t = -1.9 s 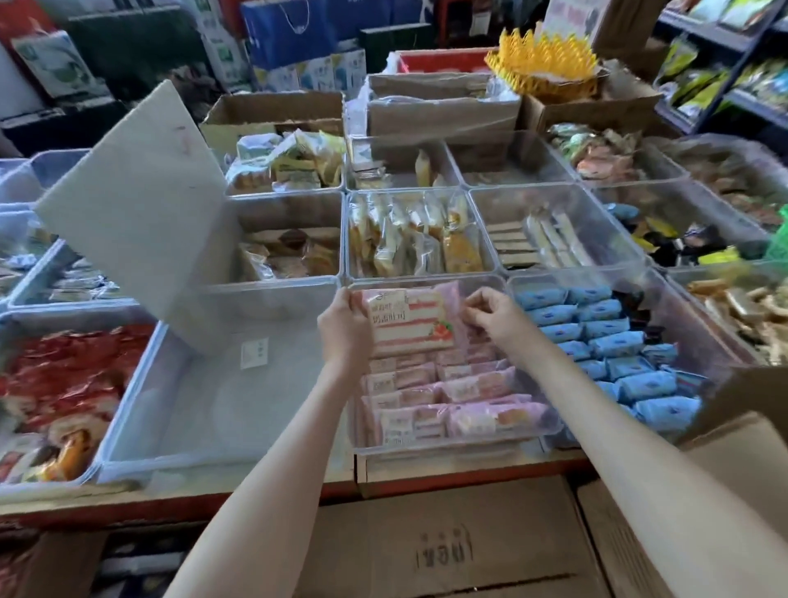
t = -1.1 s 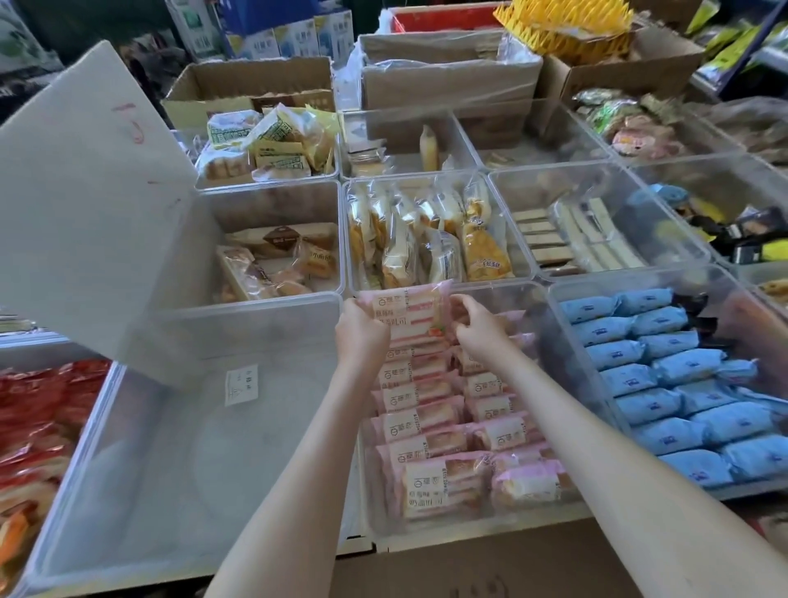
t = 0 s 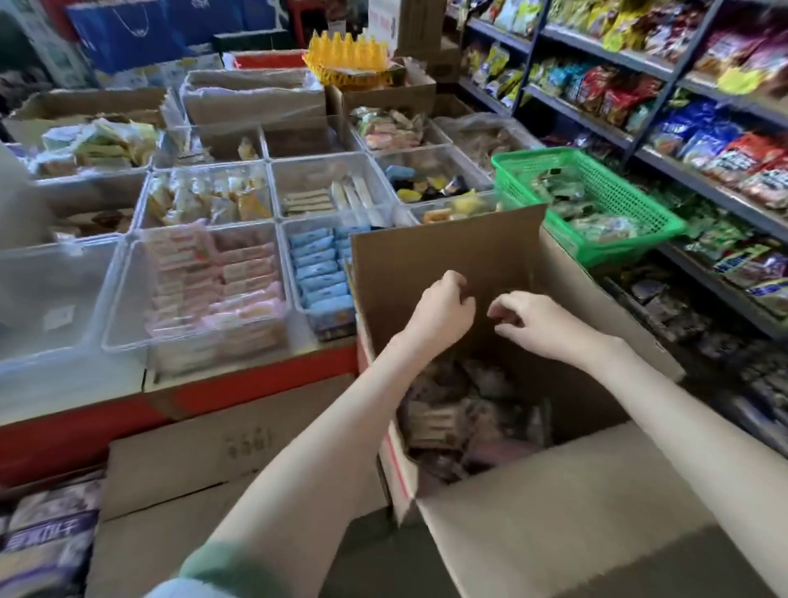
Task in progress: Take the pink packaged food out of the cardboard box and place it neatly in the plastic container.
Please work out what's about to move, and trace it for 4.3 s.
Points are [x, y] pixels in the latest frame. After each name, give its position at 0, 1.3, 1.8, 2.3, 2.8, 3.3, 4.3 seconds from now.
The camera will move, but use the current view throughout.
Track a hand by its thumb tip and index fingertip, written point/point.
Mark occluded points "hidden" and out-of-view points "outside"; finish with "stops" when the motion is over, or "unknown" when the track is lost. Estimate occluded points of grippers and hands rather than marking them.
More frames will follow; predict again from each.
pink snack packet: hidden [465, 356] [489, 319] [273, 283] [170, 281] [182, 262] [179, 264]
left hand: [471, 296]/[462, 279] [455, 341]/[446, 333] [436, 289]/[446, 292] [171, 286]/[186, 289] [73, 278]/[89, 276] [128, 258]/[129, 256] [273, 230]/[267, 206]
right hand: [496, 328]/[488, 317] [477, 341]/[476, 345] [566, 277]/[550, 278] [304, 227]/[293, 233] [188, 240]/[175, 244] [195, 231]/[189, 236] [306, 222]/[301, 203]

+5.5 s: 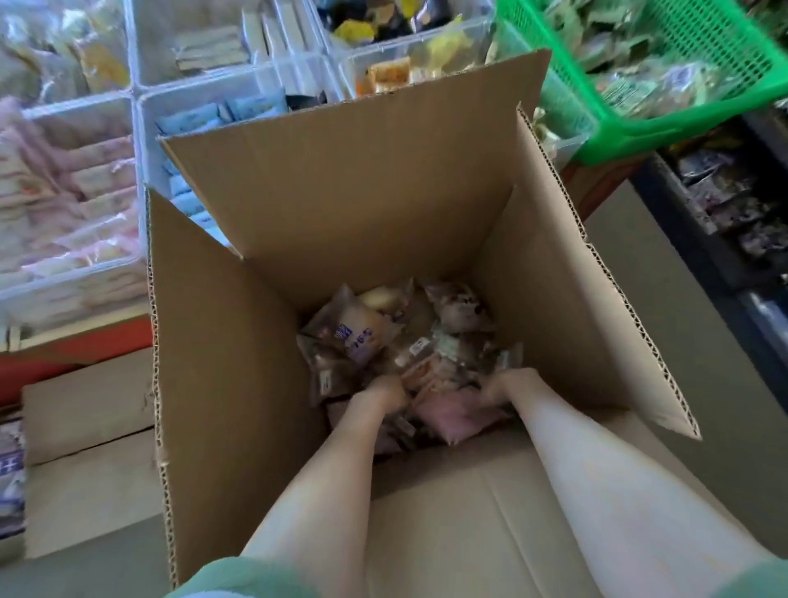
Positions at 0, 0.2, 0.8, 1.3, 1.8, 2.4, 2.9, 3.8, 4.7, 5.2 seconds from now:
pink snack packet: [457, 413] [457, 413] [460, 346] [489, 263] [272, 288] outside outside outside stops
left hand: [415, 394]/[406, 394] [423, 417]/[421, 427] [437, 322]/[439, 324] [409, 261]/[421, 252] [71, 271]/[95, 329] outside outside outside [406, 312]/[374, 263] [387, 376]/[370, 329]
right hand: [462, 403]/[474, 377] [465, 385]/[471, 379] [498, 351]/[477, 351] [537, 302]/[526, 270] [394, 292]/[370, 337] outside outside outside/[3, 157] [430, 309]/[422, 281] [438, 350]/[431, 338]

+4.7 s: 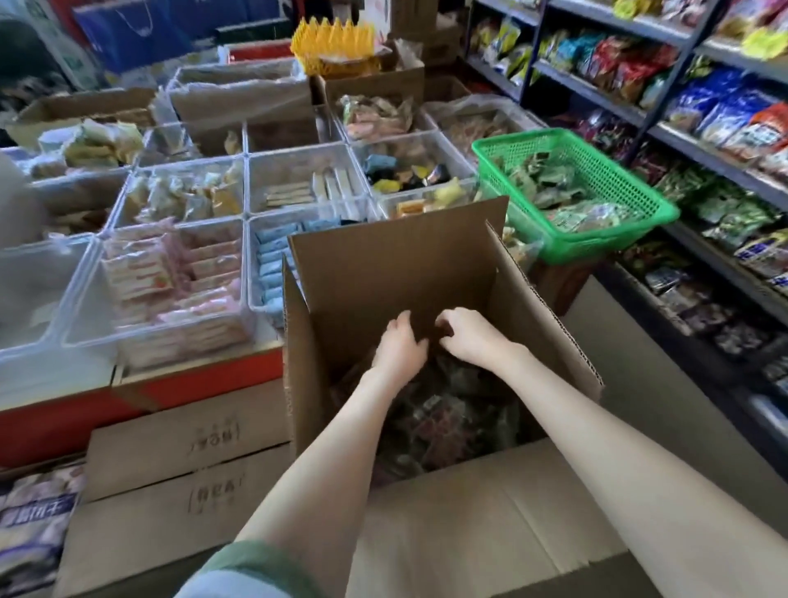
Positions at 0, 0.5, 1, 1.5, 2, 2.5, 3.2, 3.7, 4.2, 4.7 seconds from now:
pink snack packet: hidden [436, 421] [436, 421] [436, 421] [443, 369] [454, 304] [240, 323] [114, 270] [201, 210] [203, 226]
left hand: [426, 340]/[404, 311] [407, 416]/[393, 381] [417, 408]/[417, 401] [397, 409]/[392, 387] [435, 350]/[438, 353] [421, 278]/[436, 277] [174, 333]/[172, 347] [46, 263]/[66, 272] [143, 213]/[162, 205] [154, 216]/[166, 211]
right hand: [442, 338]/[436, 323] [448, 398]/[443, 391] [451, 390]/[448, 395] [451, 401]/[444, 405] [446, 338]/[443, 343] [487, 293]/[482, 285] [282, 278]/[287, 286] [142, 237]/[142, 236] [223, 186]/[228, 190] [224, 205]/[226, 207]

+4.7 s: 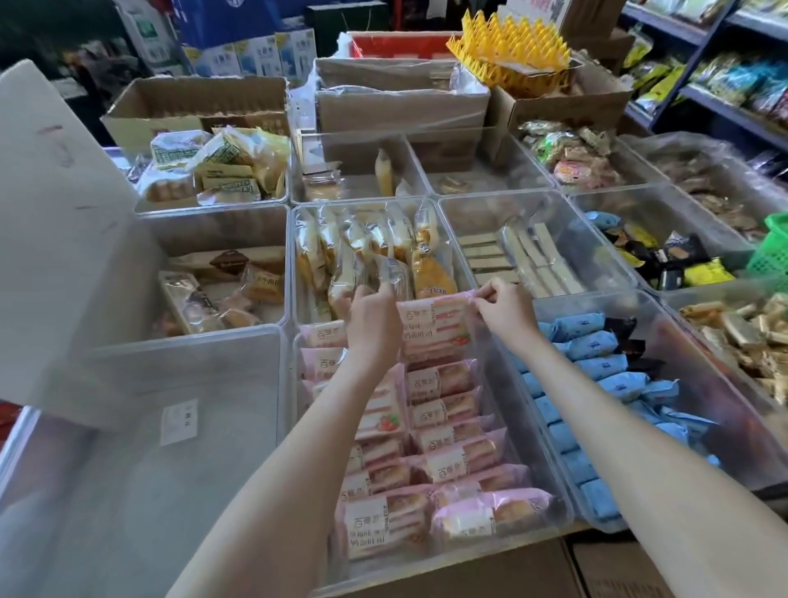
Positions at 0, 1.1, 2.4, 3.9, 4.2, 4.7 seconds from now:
pink snack packet: outside outside outside outside outside [476, 408]
left hand: [375, 309]/[388, 299] [594, 422]/[559, 365] outside unknown
right hand: [475, 298]/[477, 300] [590, 425]/[578, 375] outside unknown

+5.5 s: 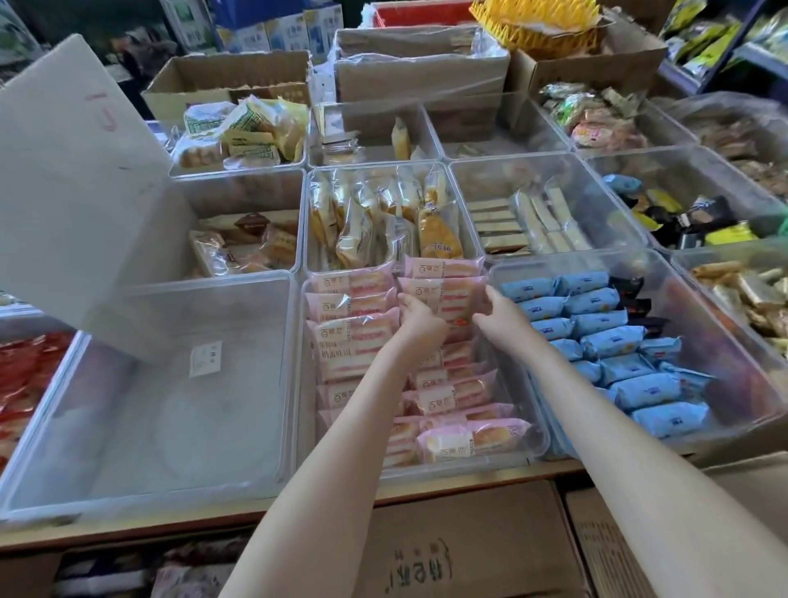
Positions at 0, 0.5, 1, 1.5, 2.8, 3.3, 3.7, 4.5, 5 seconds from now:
left hand: [433, 326]/[397, 304] [605, 312]/[554, 258] outside outside outside outside outside outside outside
right hand: [476, 315]/[479, 283] [611, 269]/[596, 236] outside outside outside outside outside outside outside

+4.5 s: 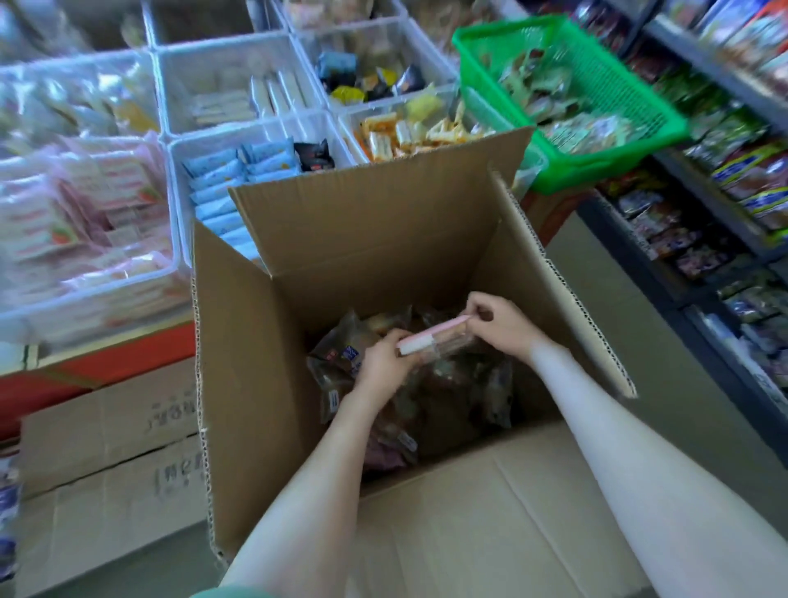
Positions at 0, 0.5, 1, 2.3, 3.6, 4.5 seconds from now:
pink snack packet: [436, 337] [446, 386] [45, 543] [95, 199] [122, 205] [122, 205]
left hand: [426, 354]/[417, 340] [348, 326]/[365, 379] outside [76, 228]/[92, 204] [370, 356]/[348, 325] [339, 375]/[330, 345]
right hand: [467, 324]/[472, 324] [523, 286]/[525, 329] [197, 372]/[198, 388] [129, 204]/[138, 164] [404, 365]/[389, 335] [364, 451]/[357, 440]

